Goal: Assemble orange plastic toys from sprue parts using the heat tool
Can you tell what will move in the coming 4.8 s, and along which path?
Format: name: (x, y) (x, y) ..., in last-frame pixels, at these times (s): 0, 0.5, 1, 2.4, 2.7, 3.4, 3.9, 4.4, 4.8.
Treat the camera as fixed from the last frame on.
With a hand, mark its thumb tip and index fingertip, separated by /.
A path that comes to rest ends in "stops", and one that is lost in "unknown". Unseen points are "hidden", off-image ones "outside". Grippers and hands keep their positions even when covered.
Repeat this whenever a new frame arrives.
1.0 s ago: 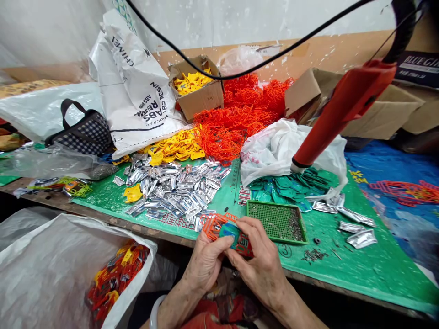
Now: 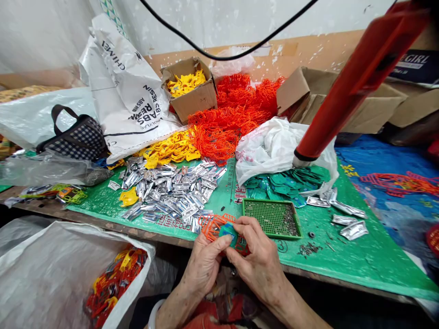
orange plastic toy frame with teal panel: (225, 233) (226, 234) (227, 235) (226, 250) (220, 249) (224, 247) (246, 260) (246, 255) (247, 254)
red electric screwdriver: (357, 82) (357, 82) (357, 82) (357, 82) (357, 82) (357, 82) (333, 108) (340, 139) (336, 168)
left hand: (232, 234)/(231, 220) (231, 242)/(231, 226) (223, 230)/(226, 229) (231, 257)/(232, 240) (225, 257)/(228, 241) (230, 249)/(228, 244) (253, 261)/(249, 251) (254, 258)/(250, 255) (253, 255)/(251, 253)
right hand: (232, 240)/(231, 230) (233, 242)/(232, 232) (231, 242)/(231, 232) (231, 261)/(235, 251) (226, 260)/(228, 251) (347, 207)/(395, 193) (304, 134)/(315, 111) (276, 181)/(286, 175) (277, 199)/(281, 197)

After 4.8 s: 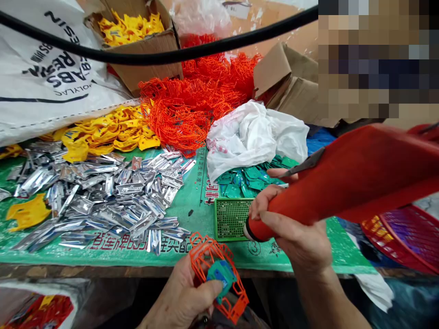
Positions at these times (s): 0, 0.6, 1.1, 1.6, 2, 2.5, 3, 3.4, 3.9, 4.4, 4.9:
orange plastic toy frame with teal panel: (219, 277) (220, 277) (219, 271) (219, 270) (217, 273) (217, 274) (216, 272) (216, 270) (214, 268) stops
red electric screwdriver: (346, 181) (342, 188) (353, 194) hidden hidden hidden hidden hidden (363, 206) (367, 217) hidden
left hand: (227, 279)/(224, 272) (228, 278)/(222, 277) (224, 273)/(223, 264) (225, 274)/(227, 260) (227, 279)/(228, 262) (228, 283)/(229, 267) unknown
right hand: (258, 211)/(262, 208) (256, 214)/(258, 218) (258, 213)/(266, 190) (328, 301)/(326, 192) (281, 307)/(301, 210) (268, 320)/(283, 225) (279, 319)/(289, 231) (264, 219)/(279, 185) (258, 223)/(265, 221) (256, 222)/(275, 191) (304, 238)/(318, 173)

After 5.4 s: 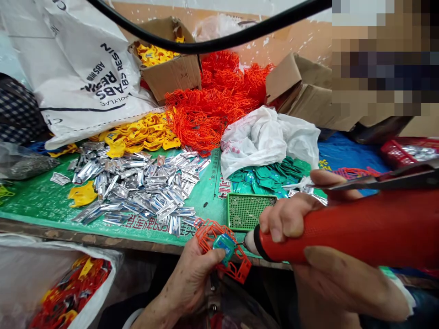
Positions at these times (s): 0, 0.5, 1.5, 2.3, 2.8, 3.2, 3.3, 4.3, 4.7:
red electric screwdriver: hidden hidden hidden (342, 182) (351, 189) hidden hidden hidden hidden
left hand: (231, 247)/(228, 239) (232, 250)/(229, 235) (231, 249)/(227, 244) (230, 246)/(228, 237) (230, 243)/(226, 236) (228, 238)/(225, 230) (228, 239)/(225, 230) (228, 241)/(228, 235) (230, 241)/(229, 240)
right hand: (316, 242)/(324, 178) (314, 241)/(318, 185) (291, 216)/(322, 171) (266, 202)/(278, 188) (261, 204)/(271, 195) (330, 244)/(337, 176) (330, 252)/(336, 180) (325, 259)/(281, 203) (288, 230)/(278, 300)

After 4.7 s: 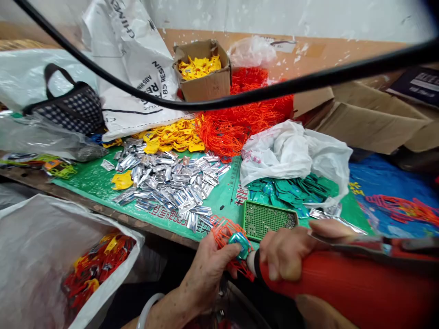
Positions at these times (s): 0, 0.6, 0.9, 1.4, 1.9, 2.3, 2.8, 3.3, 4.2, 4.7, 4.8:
orange plastic toy frame with teal panel: (233, 244) (249, 275) (250, 270) (253, 266) (250, 266) (240, 257) (246, 265) (247, 253) (250, 249) (258, 258) (259, 259)
silver plastic toy part: hidden (376, 256) (376, 256) (350, 246) (370, 251) (283, 270) (258, 261) (252, 263) (262, 269) (280, 290) (280, 292)
left hand: (245, 243)/(244, 242) (253, 272)/(252, 260) (250, 272)/(246, 259) (253, 253)/(247, 254) (251, 251)/(249, 250) (236, 267)/(243, 261) (237, 261)/(241, 241) (253, 258)/(260, 257) (249, 267)/(259, 263) (253, 290)/(264, 283) (253, 293)/(263, 285)
right hand: (310, 234)/(294, 296) (310, 189)/(320, 188) (326, 181)/(322, 162) (352, 243)/(347, 243) (355, 243)/(353, 235) (279, 264)/(275, 273) (258, 254)/(264, 271) (253, 265)/(255, 273) (265, 269)/(270, 276) (271, 287)/(273, 285) (272, 288)/(273, 285)

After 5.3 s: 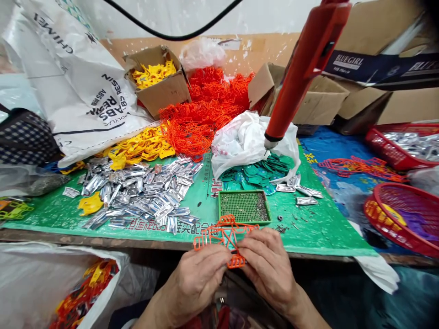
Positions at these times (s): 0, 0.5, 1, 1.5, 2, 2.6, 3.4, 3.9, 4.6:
orange plastic toy frame with teal panel: (228, 239) (232, 238) (233, 240) (233, 241) (226, 283) (225, 281) (210, 249) (208, 245) (208, 247)
red electric screwdriver: (305, 73) (305, 73) (305, 73) (305, 73) (305, 73) (305, 73) (294, 134) (295, 158) (287, 162)
silver plastic toy part: hidden hidden hidden hidden (234, 299) (225, 267) (211, 236) (208, 232) (207, 234)
left hand: (223, 266)/(237, 263) (214, 266)/(226, 264) (217, 267)/(231, 265) (218, 263)/(229, 266) (234, 311)/outside (229, 281)/(236, 291) (216, 244)/(222, 235) (215, 238)/(219, 231) (213, 240)/(218, 234)
right hand: (243, 260)/(237, 254) (247, 258)/(242, 256) (245, 260)/(241, 256) (245, 261)/(240, 258) (226, 300)/(244, 301) (256, 220)/(259, 205) (253, 164)/(265, 133) (254, 179)/(266, 161) (251, 183)/(261, 178)

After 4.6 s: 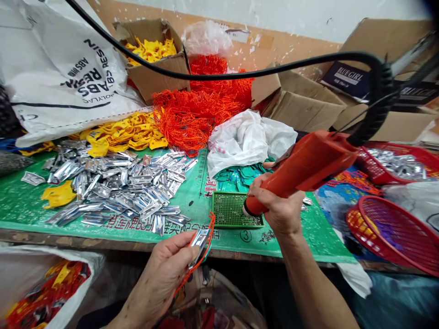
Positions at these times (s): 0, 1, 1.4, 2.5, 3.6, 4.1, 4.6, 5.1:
orange plastic toy frame with teal panel: (200, 253) (199, 251) (200, 250) (204, 238) (204, 253) (203, 255) (200, 260) (198, 243)
silver plastic toy part: (200, 239) (201, 241) (202, 239) (205, 242) (204, 242) (202, 244) (200, 246) (193, 233)
left hand: (206, 247)/(212, 239) (210, 246)/(213, 252) (210, 245)/(215, 247) (210, 247)/(217, 245) (211, 245)/(215, 250) (211, 245)/(214, 249) (210, 247)/(215, 250) (200, 233)/(200, 235)
right hand: (252, 187)/(263, 183) (237, 216)/(260, 156) (236, 220)/(259, 160) (237, 220)/(261, 186) (239, 226)/(269, 179) (232, 231)/(261, 168) unknown

